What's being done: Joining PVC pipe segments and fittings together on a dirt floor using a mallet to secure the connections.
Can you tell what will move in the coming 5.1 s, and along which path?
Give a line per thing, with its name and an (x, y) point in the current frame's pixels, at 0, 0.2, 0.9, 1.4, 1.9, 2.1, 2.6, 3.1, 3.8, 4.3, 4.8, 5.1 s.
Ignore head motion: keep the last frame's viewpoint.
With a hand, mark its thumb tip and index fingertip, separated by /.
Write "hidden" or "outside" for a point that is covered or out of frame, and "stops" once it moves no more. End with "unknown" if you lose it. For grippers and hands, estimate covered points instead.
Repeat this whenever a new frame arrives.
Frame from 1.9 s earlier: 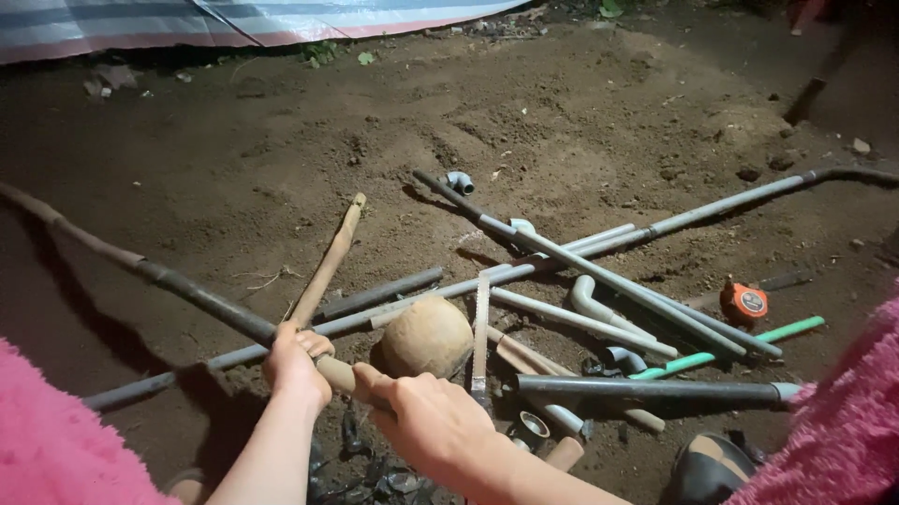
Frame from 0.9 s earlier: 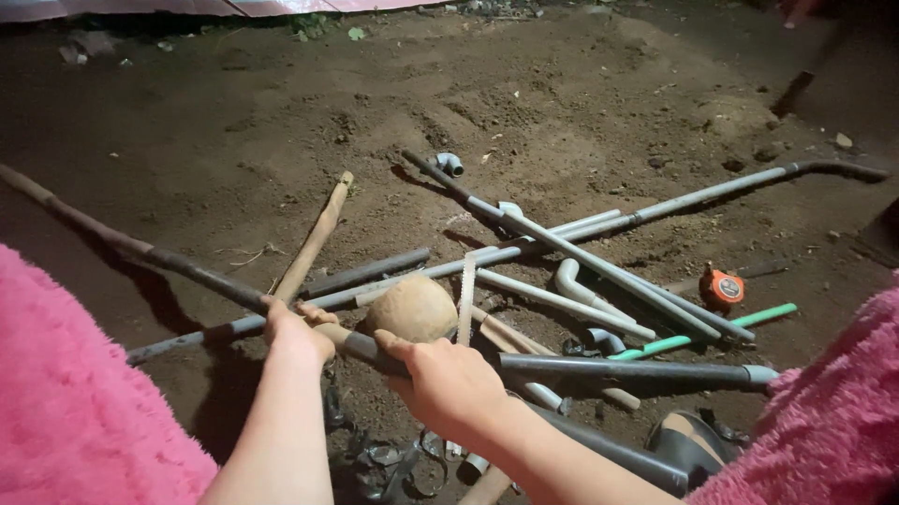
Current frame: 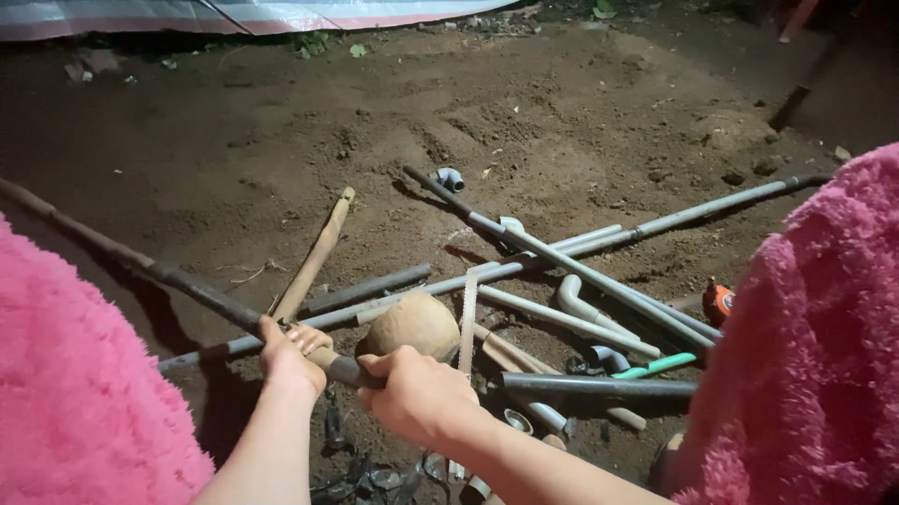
long dark jointed pipe with tan section: (246, 318) (241, 316) (242, 323) (279, 356) (304, 355) (300, 350) (305, 338) (310, 344) (269, 339) (202, 366) (214, 366) (268, 364)
left hand: (260, 314)/(289, 339) (258, 312)/(288, 335) (267, 327)/(289, 335) (257, 310)/(253, 316) (283, 317)/(277, 324) (286, 313)/(272, 326) (280, 301)/(272, 318) (282, 311)/(277, 322) (310, 335)/(311, 336) (224, 347)/(235, 354) (291, 299)/(280, 314) (433, 298)/(432, 295)
right hand: (362, 395)/(358, 366) (357, 391)/(359, 362) (371, 405)/(368, 387) (383, 418)/(346, 372) (388, 418)/(370, 372) (386, 409)/(371, 369) (389, 394)/(371, 361) (402, 406)/(370, 359) (434, 422)/(437, 405) (448, 376)/(459, 350) (494, 335)/(497, 321) (451, 361)/(462, 333)

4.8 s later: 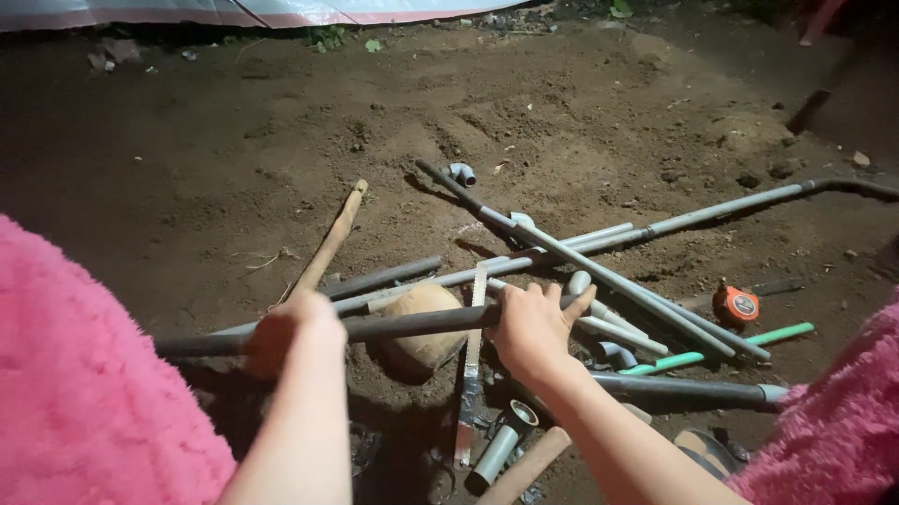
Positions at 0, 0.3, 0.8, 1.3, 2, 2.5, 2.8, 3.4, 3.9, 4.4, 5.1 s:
long dark jointed pipe with tan section: (232, 345) (284, 344) (293, 332) (306, 325) (307, 324) (306, 324) (305, 325) (305, 325) (303, 324) (304, 328) (265, 305)
short tan pipe piece: (515, 349) (515, 349) (515, 349) (515, 349) (515, 349) (508, 350) (501, 357) (494, 357) (521, 325) (528, 355) (460, 372)
left hand: (306, 285)/(294, 300) (445, 287)/(443, 285) (424, 351)/(430, 322) (421, 336)/(416, 310) (421, 340)/(407, 308) (424, 338)/(406, 310) (423, 341)/(407, 312) (421, 332)/(406, 308) (420, 327)/(400, 305) (393, 300)/(366, 317) (350, 315)/(328, 330)
right hand: (504, 325)/(507, 311) (460, 349)/(472, 322) (468, 338)/(472, 299) (492, 416)/(499, 420) (558, 349)/(564, 339) (511, 394)/(521, 362) (510, 385)/(515, 364) (485, 368)/(490, 352) (499, 330)/(519, 326) (492, 327)/(500, 316) (397, 363)/(422, 344)

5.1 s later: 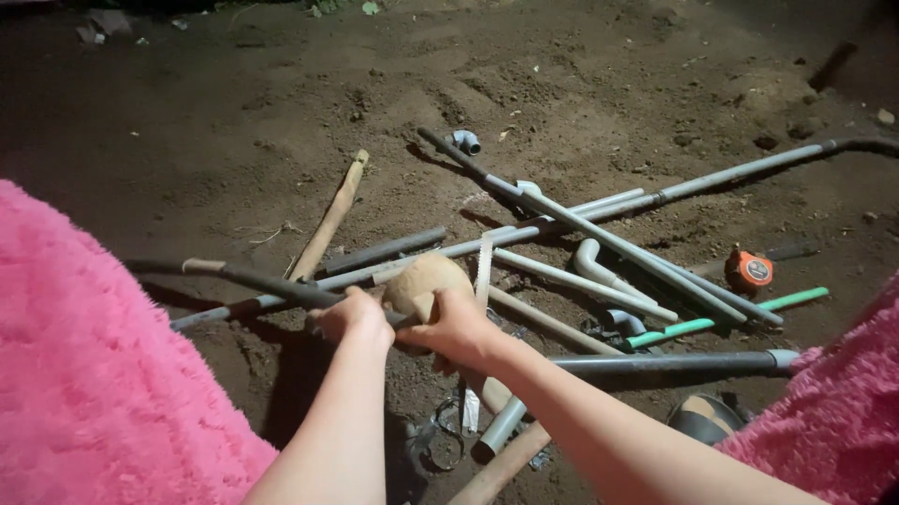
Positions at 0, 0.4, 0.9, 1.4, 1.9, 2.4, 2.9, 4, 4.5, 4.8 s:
long dark jointed pipe with tan section: (260, 281) (248, 281) (251, 293) (250, 301) (246, 310) (241, 325) (231, 320) (233, 313) (232, 306) (240, 308)
short tan pipe piece: (457, 344) (472, 346) (442, 348) (440, 353) (435, 360) (432, 374) hidden hidden (404, 340) (421, 342)
left hand: (347, 289)/(326, 304) (329, 285)/(341, 285) (348, 290)/(352, 287) (350, 305)/(359, 299) (344, 316)/(348, 311) (355, 325)/(346, 336) (332, 325)/(327, 328) (342, 314)/(335, 306) (339, 306)/(345, 303) (340, 305)/(336, 298)
right hand: (393, 336)/(419, 316) (409, 335)/(445, 344) (398, 347)/(423, 358) (421, 384)/(419, 375) (398, 392)/(420, 395) (403, 404)/(416, 410) (398, 369)/(399, 371) (391, 375)/(418, 300) (378, 388)/(403, 341) (414, 371)/(420, 339)

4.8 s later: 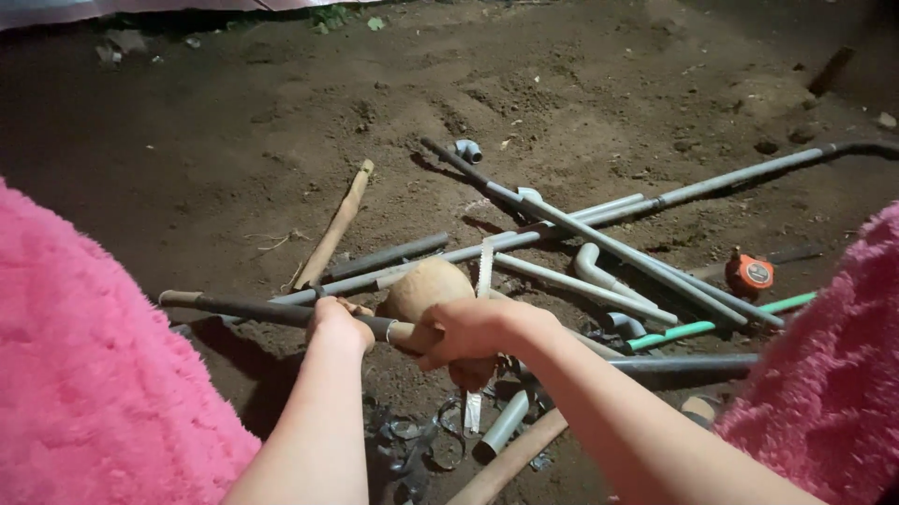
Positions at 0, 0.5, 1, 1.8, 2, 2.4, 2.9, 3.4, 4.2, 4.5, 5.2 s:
long dark jointed pipe with tan section: (253, 310) (256, 314) (259, 316) (262, 314) (266, 316) (279, 312) (308, 303) (313, 301) (323, 300) (274, 318) (274, 318)
short tan pipe piece: (426, 339) (415, 338) (416, 330) (433, 330) (435, 332) (446, 325) (456, 310) (460, 309) (465, 306) (472, 307) (437, 350)
dark gray pipe with elbow fitting: (664, 366) (664, 366) (664, 366) (664, 366) (664, 366) (664, 366) (665, 358) (666, 352) (658, 317) (662, 262) (415, 182)
left hand: (348, 308)/(344, 301) (348, 313)/(333, 320) (349, 308)/(353, 305) (354, 312)/(350, 310) (369, 310)/(365, 312) (381, 300)/(378, 302) (449, 288)/(431, 303) (477, 288)/(462, 307) (484, 286)/(481, 301) (483, 284)/(474, 311) (429, 130)/(422, 147)
right hand: (419, 367)/(425, 338) (400, 362)/(408, 349) (415, 344)/(418, 343) (401, 325)/(413, 336) (398, 325)/(415, 338) (486, 282)/(476, 318) (544, 349)/(544, 378) (560, 330)/(552, 346) (567, 293)/(567, 308) (550, 275)/(558, 283) (431, 308)/(429, 286)

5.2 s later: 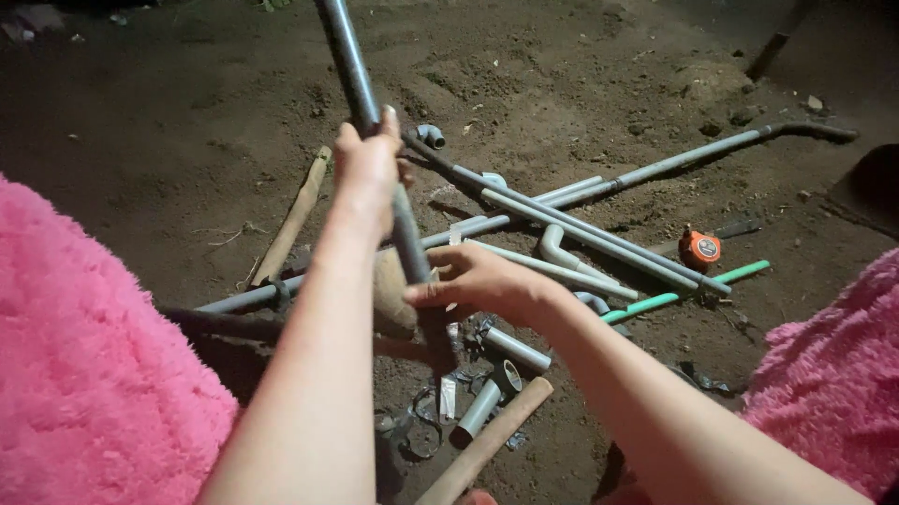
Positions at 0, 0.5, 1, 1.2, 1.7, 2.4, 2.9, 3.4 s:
dark gray pipe with elbow fitting: (382, 161) (399, 265) (357, 264) (325, 254) (328, 212) (331, 164) (295, 266) (274, 258)
left hand: (391, 111)/(384, 130) (431, 262)/(428, 258) (316, 245)/(312, 264) (297, 236)/(309, 244) (358, 196)/(342, 229) (375, 179)/(379, 193) (337, 234)/(353, 246) (335, 241)/(334, 256)
right hand: (401, 297)/(398, 275) (594, 156)/(562, 181) (437, 290)/(440, 297) (441, 300)/(437, 303) (378, 343)/(385, 348) (384, 338)/(394, 327) (441, 280)/(440, 275) (418, 297)/(425, 287)

